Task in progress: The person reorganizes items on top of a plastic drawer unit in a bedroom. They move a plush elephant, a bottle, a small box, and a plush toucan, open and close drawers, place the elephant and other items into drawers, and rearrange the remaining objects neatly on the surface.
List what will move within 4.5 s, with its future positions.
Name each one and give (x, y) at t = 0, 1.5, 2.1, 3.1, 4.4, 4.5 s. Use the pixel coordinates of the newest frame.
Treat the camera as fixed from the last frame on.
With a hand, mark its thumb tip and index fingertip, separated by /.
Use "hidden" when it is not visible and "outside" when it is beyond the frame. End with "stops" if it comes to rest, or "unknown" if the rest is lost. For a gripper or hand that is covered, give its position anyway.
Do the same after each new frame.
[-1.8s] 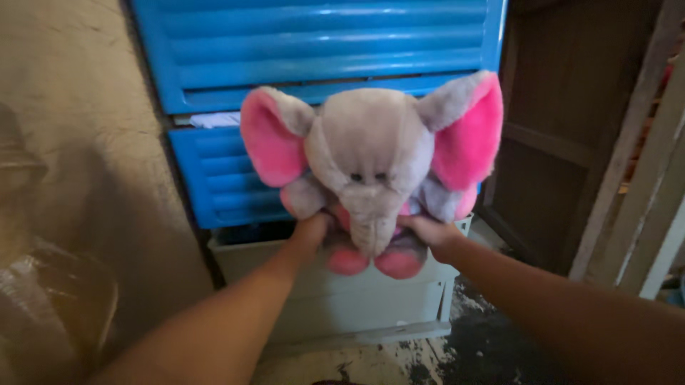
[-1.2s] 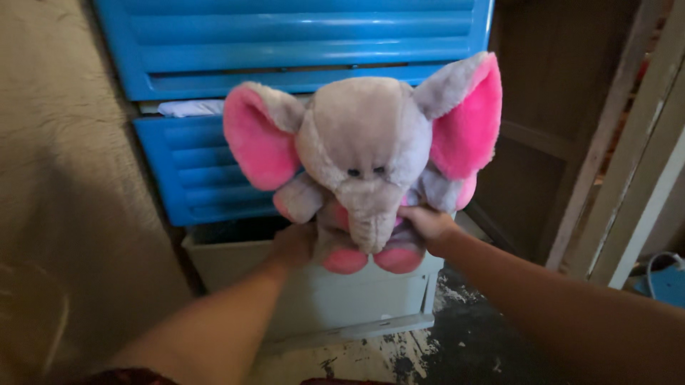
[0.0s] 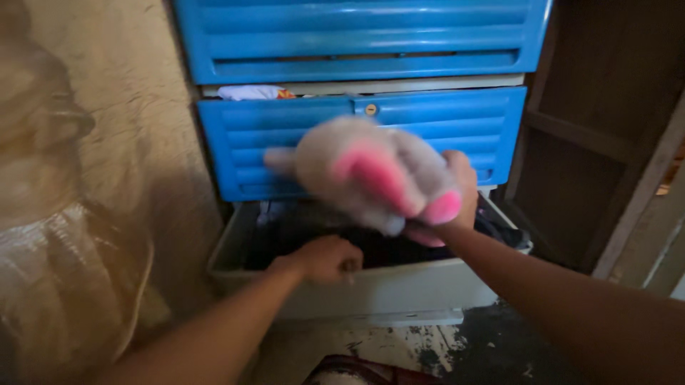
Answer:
gray and pink plush elephant: (369, 176) (360, 229) (349, 227) (317, 197) stops
wide gray plastic drawer: (364, 283) (370, 296) (370, 296) (367, 286) (364, 246) (363, 251)
left hand: (350, 280)/(353, 271) (353, 243)/(360, 203) (351, 240)/(361, 210) (354, 286)/(352, 217) (363, 230)/(370, 201) (363, 230)/(369, 200)
right hand: (411, 185)/(439, 163) (382, 239)/(372, 218) (376, 244)/(371, 221) (388, 293)/(375, 229) (382, 241)/(369, 206) (382, 242)/(369, 205)

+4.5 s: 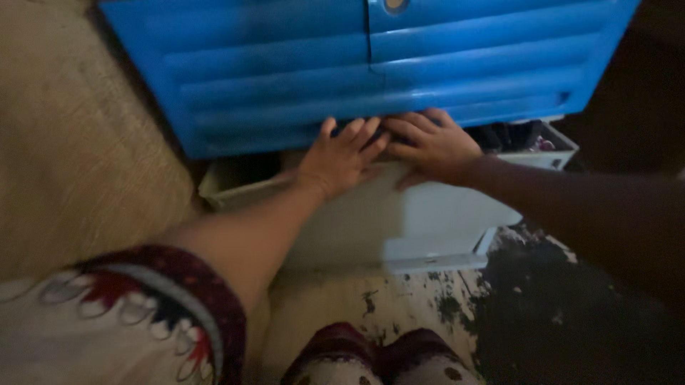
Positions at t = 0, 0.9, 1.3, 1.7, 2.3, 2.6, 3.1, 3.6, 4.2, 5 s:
wide gray plastic drawer: (380, 212) (384, 192) stops
right hand: (401, 189)/(384, 145) outside unknown

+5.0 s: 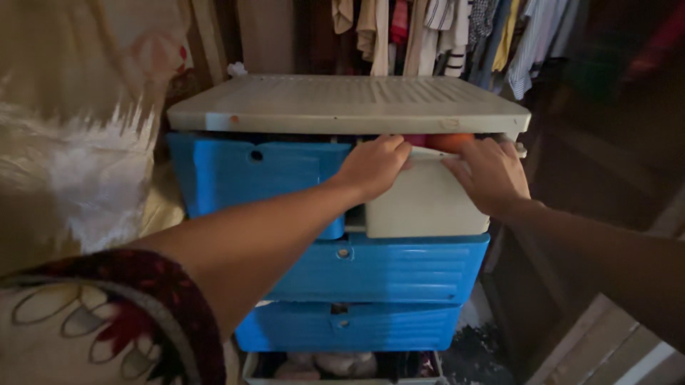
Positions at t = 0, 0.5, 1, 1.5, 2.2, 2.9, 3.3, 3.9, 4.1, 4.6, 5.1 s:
small beige plastic drawer: (430, 195) (437, 214) (453, 224) stops
white and teal bottle: (426, 153) (426, 153) (426, 153) (420, 171) (423, 32) (409, 34) (405, 40) stops
left hand: (405, 163)/(401, 160) (413, 190)/(405, 181) (416, 179)/(404, 170) (409, 143)/(402, 135) (433, 54)/(430, 17) (426, 57)/(422, 31) (420, 63)/(416, 39) (414, 82)/(406, 62) (414, 89)/(402, 58) (395, 93)/(375, 51) (406, 115)/(403, 105)
right hand: (448, 163)/(461, 160) (458, 191)/(469, 180) (450, 168)/(462, 164) (436, 179)/(425, 173) outside (413, 45)/(427, 22) (405, 57)/(424, 25) (406, 83)/(421, 59) (406, 87)/(428, 59) (425, 86)/(432, 69) (422, 104)/(421, 103)

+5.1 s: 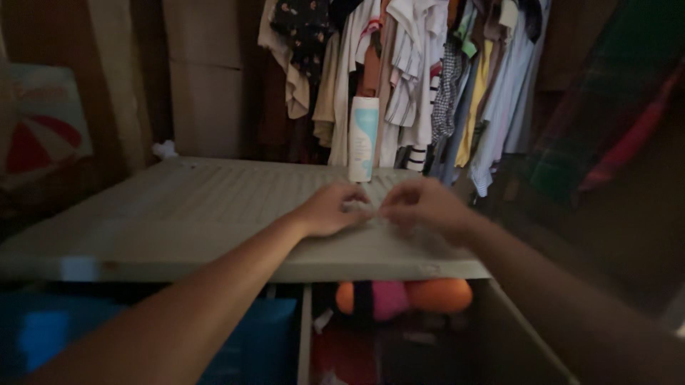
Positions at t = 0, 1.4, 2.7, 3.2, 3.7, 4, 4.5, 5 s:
plush toucan with orange beak: (398, 297) (398, 297) (421, 300) (420, 308) (415, 212) (432, 187) (445, 154) (414, 156)
left hand: (366, 219)/(363, 204) (390, 234)/(387, 230) (408, 329)/(415, 251) (431, 340)/(422, 275) (436, 189)/(415, 187) (448, 155)/(431, 151) (452, 156)/(427, 114) (384, 174)/(365, 138)
right hand: (386, 217)/(384, 214) (365, 321)/(357, 298) (425, 284)/(423, 273) (431, 298)/(432, 288) (499, 131)/(482, 133) (416, 234)/(453, 136) (425, 183)/(460, 127) (415, 174)/(429, 142)

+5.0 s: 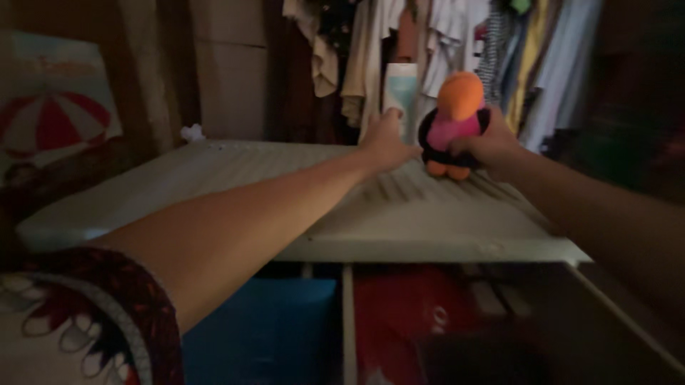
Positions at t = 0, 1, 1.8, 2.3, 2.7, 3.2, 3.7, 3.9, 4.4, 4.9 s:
small beige plastic drawer: (492, 337) (492, 337) (492, 337) (492, 337) (492, 337) (492, 337) (492, 337) (492, 337) (460, 377) (465, 362)
plush toucan with orange beak: (454, 128) (452, 124) (449, 124) (452, 123) (453, 124) (455, 122) (455, 118) (463, 115) (448, 124) (448, 124)
left hand: (419, 150)/(398, 112) (446, 166)/(428, 128) (441, 159)/(423, 126) (448, 161)/(440, 123) (450, 174)/(451, 137) (444, 162)/(442, 126) (468, 153)/(469, 110) (472, 144)/(476, 110) (458, 263)/(441, 189) (443, 334)/(438, 183)
right hand: (454, 150)/(469, 114) (452, 160)/(456, 115) (449, 158)/(490, 109) (450, 150)/(456, 121) (450, 151)/(441, 133) (449, 162)/(455, 121) (487, 173)/(511, 132) (476, 169)/(492, 130) (451, 352)/(429, 229) (482, 335)/(483, 201)

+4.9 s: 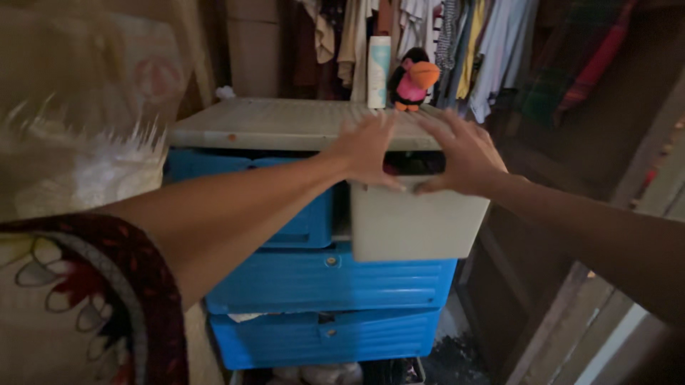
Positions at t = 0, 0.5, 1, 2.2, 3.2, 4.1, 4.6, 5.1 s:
small beige plastic drawer: (415, 217) (410, 209) (405, 196) (403, 188) stops
small blue plastic drawer: (257, 203) (257, 203) (257, 203) (255, 208) (243, 262) (262, 260) stops
small brown cardboard box: hidden hidden hidden hidden (279, 175) (300, 173) (305, 172) (313, 157)
left hand: (402, 198)/(399, 112) (395, 186)/(380, 103) (388, 176)/(373, 106) (259, 198)/(251, 159) (254, 208)/(234, 200) (302, 160)/(292, 168) (283, 146)/(281, 158) (309, 145)/(316, 143)
right hand: (421, 194)/(421, 117) (410, 188)/(421, 109) (403, 179)/(410, 110) (306, 197)/(314, 166) (295, 235)/(309, 204) (302, 184)/(317, 165) (334, 133)/(338, 148) (345, 139)/(360, 118)

